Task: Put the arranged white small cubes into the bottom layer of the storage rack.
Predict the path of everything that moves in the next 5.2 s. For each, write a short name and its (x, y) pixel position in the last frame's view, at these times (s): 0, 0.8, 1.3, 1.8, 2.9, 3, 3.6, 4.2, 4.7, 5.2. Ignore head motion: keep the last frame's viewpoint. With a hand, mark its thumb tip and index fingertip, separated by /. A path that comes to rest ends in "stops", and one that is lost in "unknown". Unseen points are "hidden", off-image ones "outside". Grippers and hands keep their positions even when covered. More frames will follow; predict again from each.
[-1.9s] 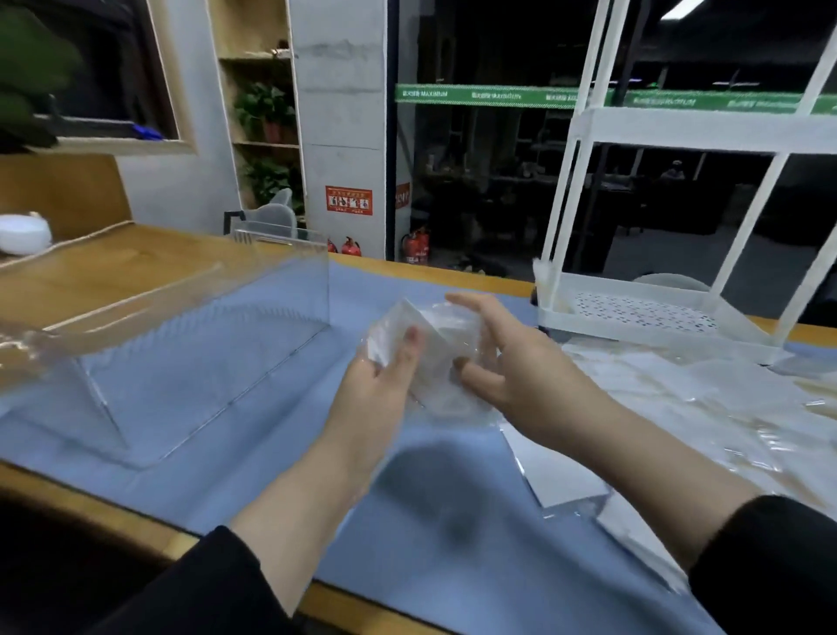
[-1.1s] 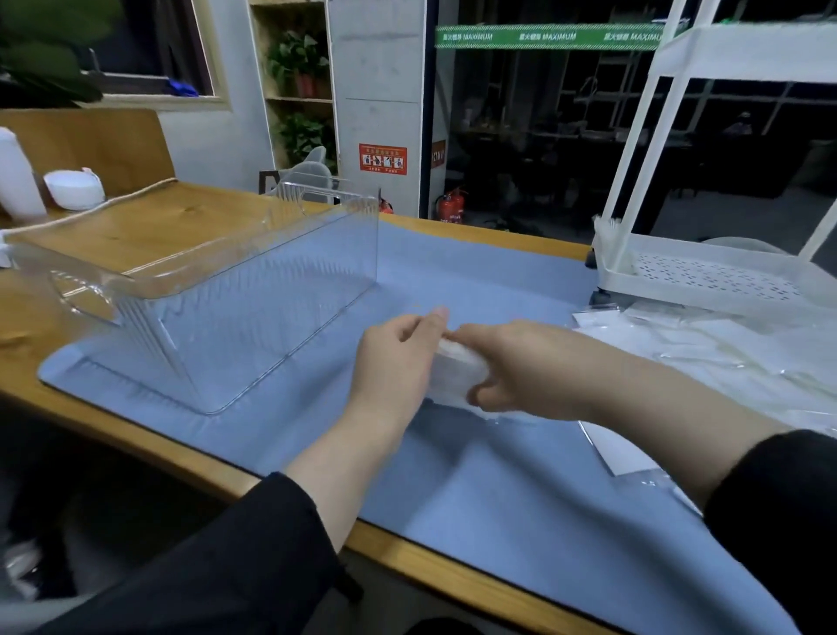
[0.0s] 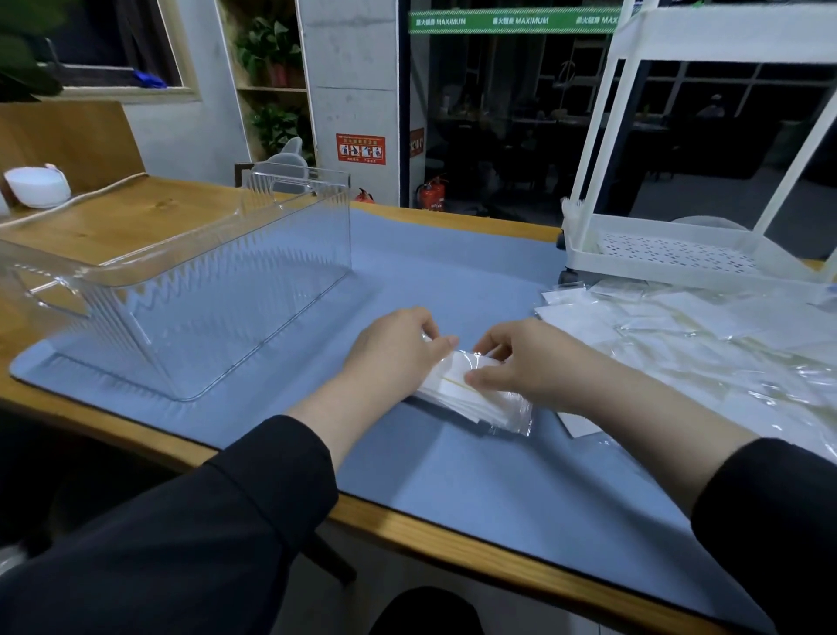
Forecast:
stack of wrapped white packets: (468, 390) (475, 382) (474, 387) (455, 377) stops
small bunch of wrapped white packets: hidden hidden hidden hidden (777, 427) (780, 401) (759, 361) (772, 436) (701, 356) (763, 403)
left hand: (449, 334)/(430, 339) (484, 404)/(476, 360) (451, 344)/(459, 331) (661, 343)/(644, 332) outside/(795, 381) outside/(788, 351) (703, 314)/(682, 290) (767, 433)/(779, 382) (664, 360)/(673, 335) (722, 398)/(766, 398)
right hand: (465, 377)/(475, 361) (484, 424)/(481, 362) (486, 352)/(491, 336) (764, 388)/(738, 353) (813, 436)/(774, 420) (811, 412)/(785, 409) (802, 358)/(788, 327) (799, 448)/(797, 401) (800, 511)/(771, 419) (833, 430)/(835, 428)

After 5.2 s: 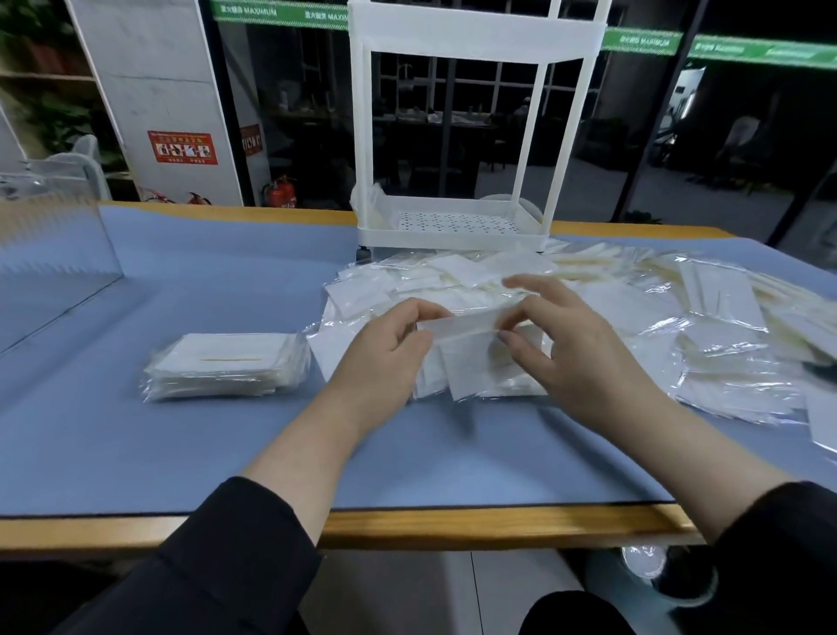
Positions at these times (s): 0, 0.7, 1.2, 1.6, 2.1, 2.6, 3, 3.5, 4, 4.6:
stack of wrapped white packets: (226, 365) (226, 365) (226, 365) (226, 365) (226, 365) (226, 365) (226, 365) (226, 365) (242, 374) (242, 372)
small bunch of wrapped white packets: (458, 327) (484, 343) (537, 349) (530, 345) (505, 333) (492, 354) (373, 326) (226, 335) (228, 347) (230, 351)
wrapped white packet: hidden (617, 302) (609, 303) (608, 296) (532, 298) hidden hidden hidden hidden hidden
left hand: (430, 330)/(453, 322) (458, 344)/(465, 306) (509, 358)/(524, 322) (500, 351)/(514, 317) (492, 338)/(477, 302) (477, 312)/(473, 287) (348, 332)/(343, 265) (210, 346)/(206, 318) (210, 382)/(227, 320) (207, 384)/(217, 336)
right hand: (505, 337)/(505, 336) (624, 302)/(644, 278) (616, 322)/(641, 282) (630, 312)/(633, 279) (590, 290)/(542, 285) (508, 365)/(503, 321) (396, 340)/(385, 324) (242, 343)/(261, 336) (229, 377)/(252, 358) (222, 384)/(262, 351)

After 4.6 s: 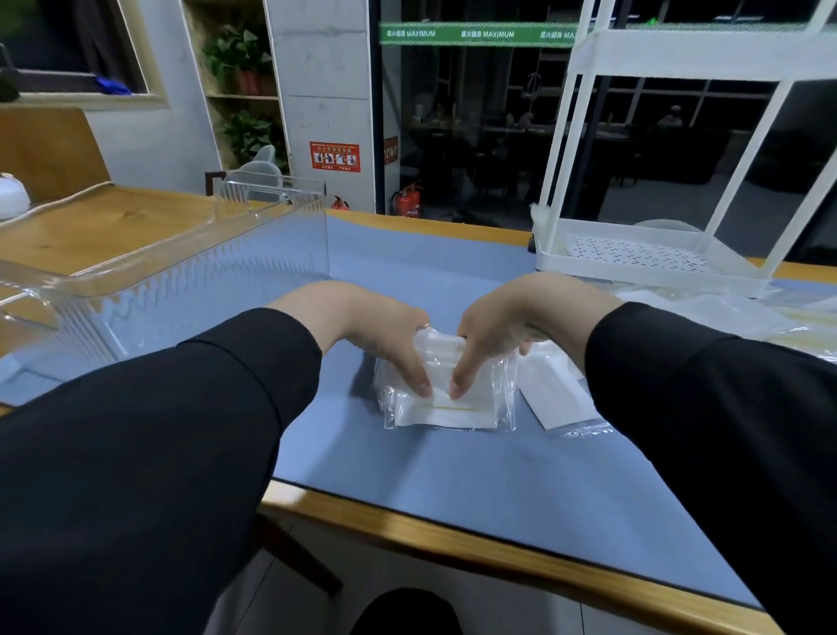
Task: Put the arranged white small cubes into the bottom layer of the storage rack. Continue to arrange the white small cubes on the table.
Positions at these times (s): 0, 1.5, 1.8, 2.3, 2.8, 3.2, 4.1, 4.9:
stack of wrapped white packets: (446, 386) (458, 374) (461, 376) (512, 324) (638, 308) (652, 239) (572, 234) (574, 233)
left hand: (429, 395)/(427, 348) (404, 311)/(435, 328) (413, 296)/(445, 327) (484, 352)/(477, 304) (599, 304)/(592, 278) (561, 189)/(558, 211) (537, 208)/(541, 205) (518, 201)/(534, 206)
right hand: (446, 399)/(465, 369) (461, 395)/(466, 334) (468, 393)/(475, 330) (529, 341)/(544, 289) (646, 292)/(632, 274) (644, 232)/(674, 245) (569, 195)/(584, 219) (607, 212)/(604, 240)

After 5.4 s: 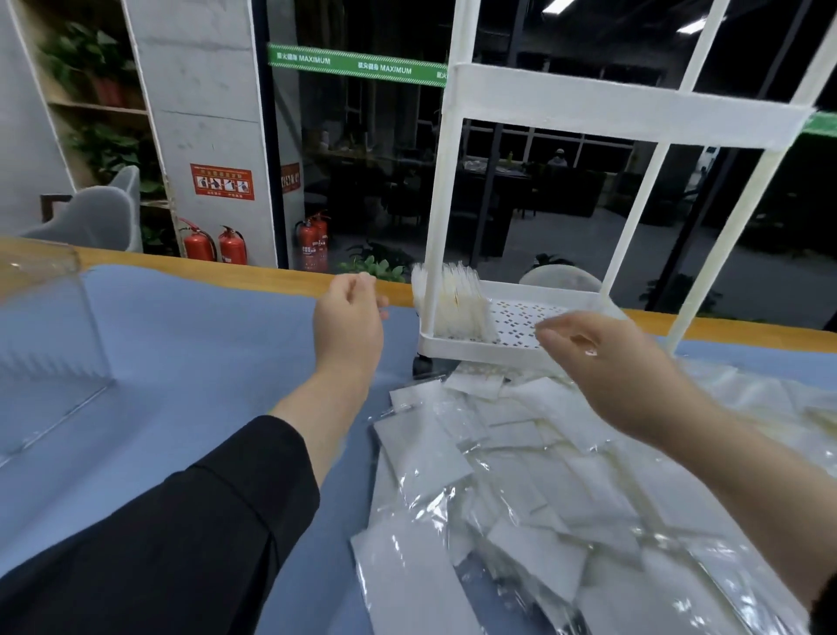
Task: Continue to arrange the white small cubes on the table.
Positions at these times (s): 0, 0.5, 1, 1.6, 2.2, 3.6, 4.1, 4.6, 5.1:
bundle of wrapped white packets: hidden hidden (442, 471) (413, 377) (398, 369) (370, 377) (369, 369) (431, 390) (438, 406)
wrapped white packet: (412, 583) (412, 583) (412, 583) (412, 583) (451, 462) hidden hidden hidden hidden
wrapped white packet: hidden hidden hidden (419, 609) (419, 609) (419, 609) (464, 528) hidden hidden
left hand: (361, 274)/(381, 285) (479, 482)/(452, 415) (452, 491)/(445, 434) (393, 350)/(399, 347) (379, 349)/(371, 329) (368, 364)/(386, 365) (365, 350)/(385, 366) (432, 377)/(414, 443) (447, 426)/(446, 443)
right hand: (543, 331)/(531, 332) (502, 592)/(480, 443) (513, 510)/(503, 484) (491, 602)/(480, 516) (480, 510)/(475, 459) (462, 547)/(443, 551) (490, 459)/(472, 444) (564, 432)/(560, 410) (565, 544)/(541, 465)

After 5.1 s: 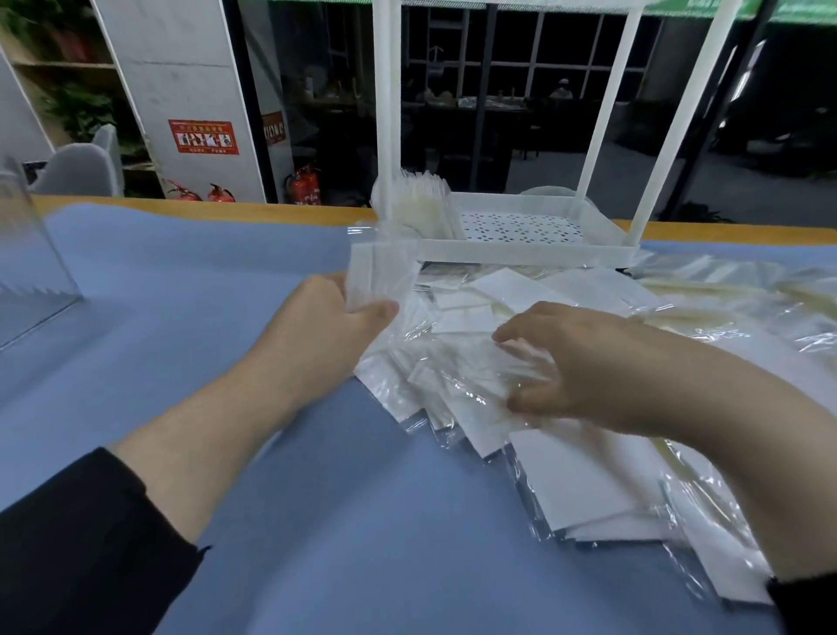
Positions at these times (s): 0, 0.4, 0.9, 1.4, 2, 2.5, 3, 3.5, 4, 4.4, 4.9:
bundle of wrapped white packets: (381, 281) (356, 253) (373, 238) (423, 275) (423, 282) (348, 330) (327, 442) (330, 420) (349, 420) (373, 330) (404, 310)
few wrapped white packets: (523, 360) (497, 295) (465, 287) hidden hidden hidden hidden hidden hidden hidden hidden
left hand: (391, 301)/(392, 318) (371, 275)/(385, 279) (396, 234)/(414, 293) (435, 281)/(453, 268) (428, 266)/(449, 260) (21, 80)/(201, 101) (276, 292)/(218, 409) (274, 322)/(279, 363) (289, 319)/(333, 340) (151, 241)/(243, 277) (417, 236)/(445, 284)
right hand: (503, 395)/(486, 333) (523, 286)/(548, 311) (500, 266)/(512, 233) (476, 270)/(456, 303) (434, 299)/(436, 290) (404, 367)/(375, 332) (349, 462)/(342, 394) (371, 432)/(345, 394) (359, 433)/(346, 352) (412, 357)/(385, 320) (406, 365)/(386, 314)

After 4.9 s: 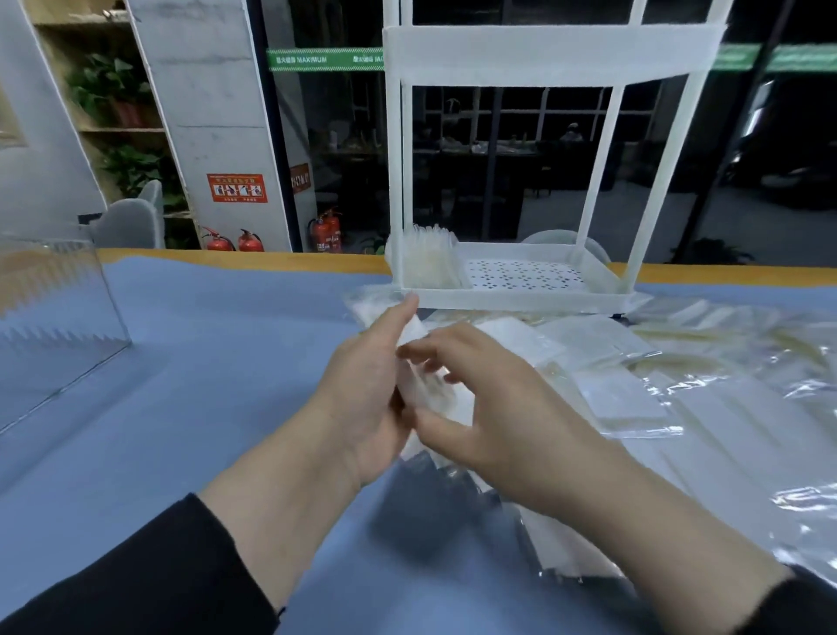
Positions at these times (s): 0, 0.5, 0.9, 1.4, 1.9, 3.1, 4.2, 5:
bundle of wrapped white packets: (408, 360) (420, 370) (421, 364) (394, 360) (409, 358) (521, 355) (716, 532) (683, 475)
wrapped white packet: hidden (574, 341) (567, 342) (589, 275) (453, 316) hidden hidden hidden
few wrapped white packets: hidden hidden hidden hidden hidden outside (757, 506) hidden
left hand: (419, 296)/(446, 335) (453, 364)/(450, 358) (452, 357)/(453, 367) (411, 321)/(418, 331) (441, 322)/(461, 323) (576, 393)/(580, 379) (675, 434)/(708, 461) (713, 490)/(695, 447)
right hand: (408, 409)/(392, 364) (582, 330)/(618, 326) (572, 348)/(599, 331) (610, 296)/(600, 275) (456, 346)/(460, 366) outside outside/(778, 502) outside

